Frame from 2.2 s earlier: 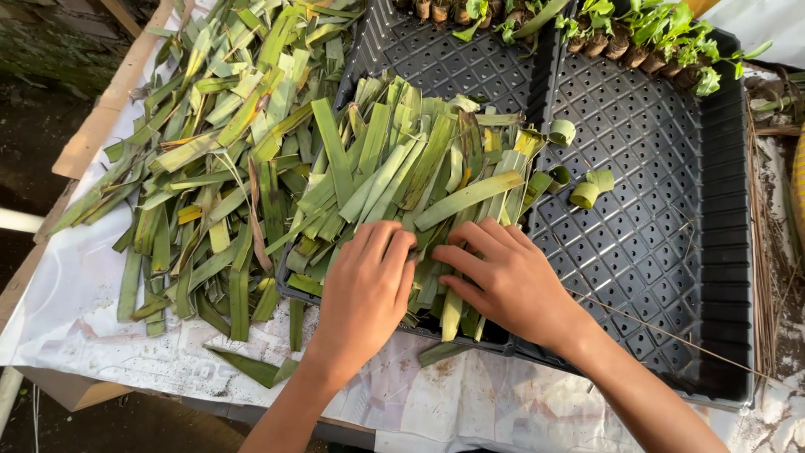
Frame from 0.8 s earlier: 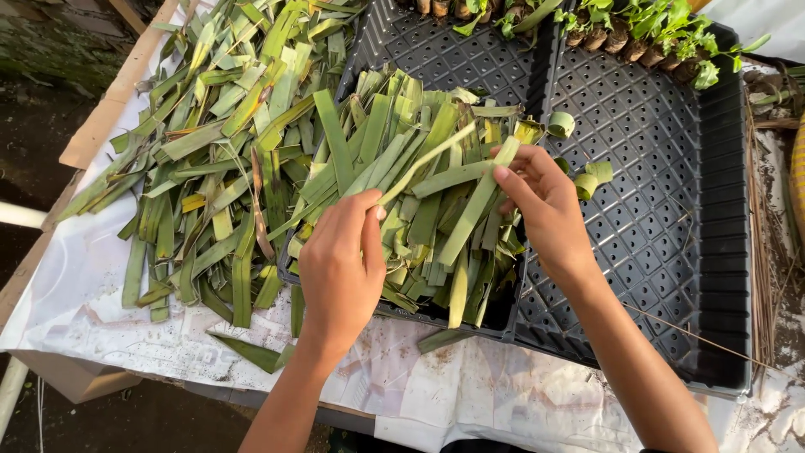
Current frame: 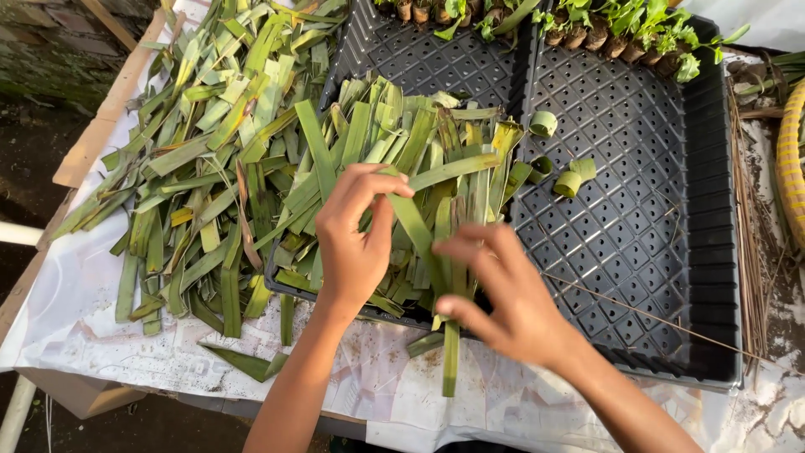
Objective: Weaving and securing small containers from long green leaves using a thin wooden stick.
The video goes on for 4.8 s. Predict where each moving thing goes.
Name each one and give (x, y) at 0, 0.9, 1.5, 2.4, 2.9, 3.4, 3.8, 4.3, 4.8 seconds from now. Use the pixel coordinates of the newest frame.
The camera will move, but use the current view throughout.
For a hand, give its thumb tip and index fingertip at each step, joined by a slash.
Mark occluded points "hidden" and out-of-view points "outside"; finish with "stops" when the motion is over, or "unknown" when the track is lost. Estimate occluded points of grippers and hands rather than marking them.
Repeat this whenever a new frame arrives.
green leaf strip for a ring: (413, 226) (387, 235) (515, 290) (628, 273) (617, 242) (608, 247) (611, 246) (624, 242) (650, 240)
long flat green leaf strip: (450, 340) (453, 295) hidden hidden hidden hidden hidden hidden hidden
left hand: (380, 189)/(410, 198) (335, 202)/(363, 206) (512, 228)/(545, 254) (648, 279)/(645, 282) (612, 239)/(614, 251) (602, 231)/(619, 238) (607, 232)/(620, 227) (607, 234)/(634, 221) (634, 241)/(644, 236)
right hand: (433, 304)/(433, 246) (453, 278)/(445, 286) (512, 277)/(509, 273) (656, 236)/(644, 238) (660, 228)/(644, 225) (635, 235)/(631, 224) (620, 257)/(617, 241) (626, 256)/(638, 245) (644, 238)/(629, 254)

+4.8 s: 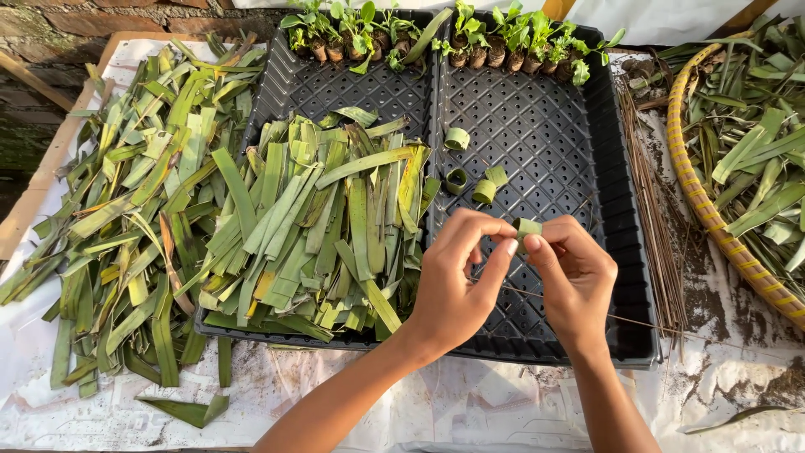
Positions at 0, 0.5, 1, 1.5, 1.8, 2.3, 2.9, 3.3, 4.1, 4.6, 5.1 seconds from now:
green leaf strip for a ring: (528, 234) (499, 234) (484, 232) (502, 227) (512, 228) (518, 241) (506, 247) (502, 250) (501, 260) (510, 271) (513, 260)
thin wooden stick: (625, 320) (625, 320) (636, 320) (624, 321) (626, 324) (652, 331) (624, 322) (622, 334) (609, 353) (613, 375) (612, 362)
left hand: (506, 237)/(515, 231) (493, 238)/(496, 237) (478, 237)/(481, 233) (495, 236)/(500, 231) (502, 235)/(508, 228) (507, 260)/(513, 247) (498, 269)/(504, 262) (488, 257)/(497, 242) (493, 259)/(501, 259) (505, 268)/(517, 269) (510, 274)/(515, 267)
right hand: (529, 232)/(522, 250) (514, 238)/(506, 238) (506, 259)/(508, 264) (519, 246)/(504, 253) (533, 252)/(517, 248) (537, 267)/(522, 266) (524, 270)/(510, 283) (520, 272)/(502, 276) (523, 283)/(503, 282) (527, 288)/(520, 304) (528, 277)/(516, 290)

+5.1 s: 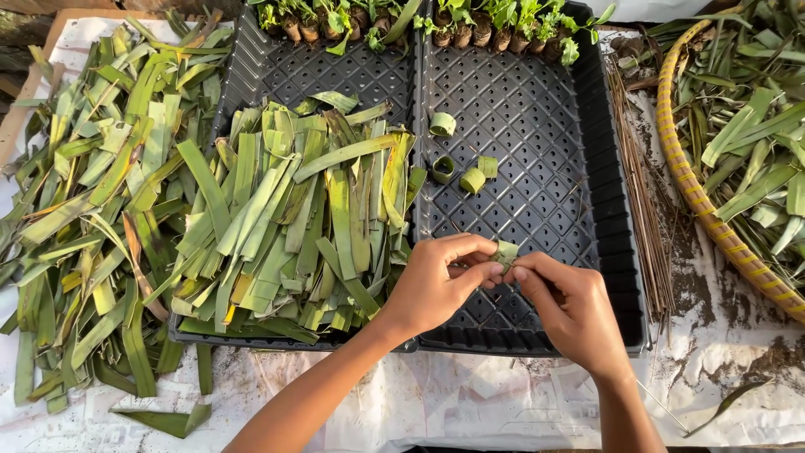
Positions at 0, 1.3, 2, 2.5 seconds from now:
green leaf strip for a ring: (504, 255) (493, 262) (481, 257) (494, 219)
thin wooden stick: (604, 352) (601, 359) (607, 341) (598, 332)
left hand: (501, 270)/(506, 262) (494, 270)/(499, 271) (477, 267)/(482, 249) (464, 247)/(483, 239)
right hand: (520, 272)/(507, 285) (503, 272)/(501, 296) (500, 262)/(498, 275) (497, 262)/(500, 258)

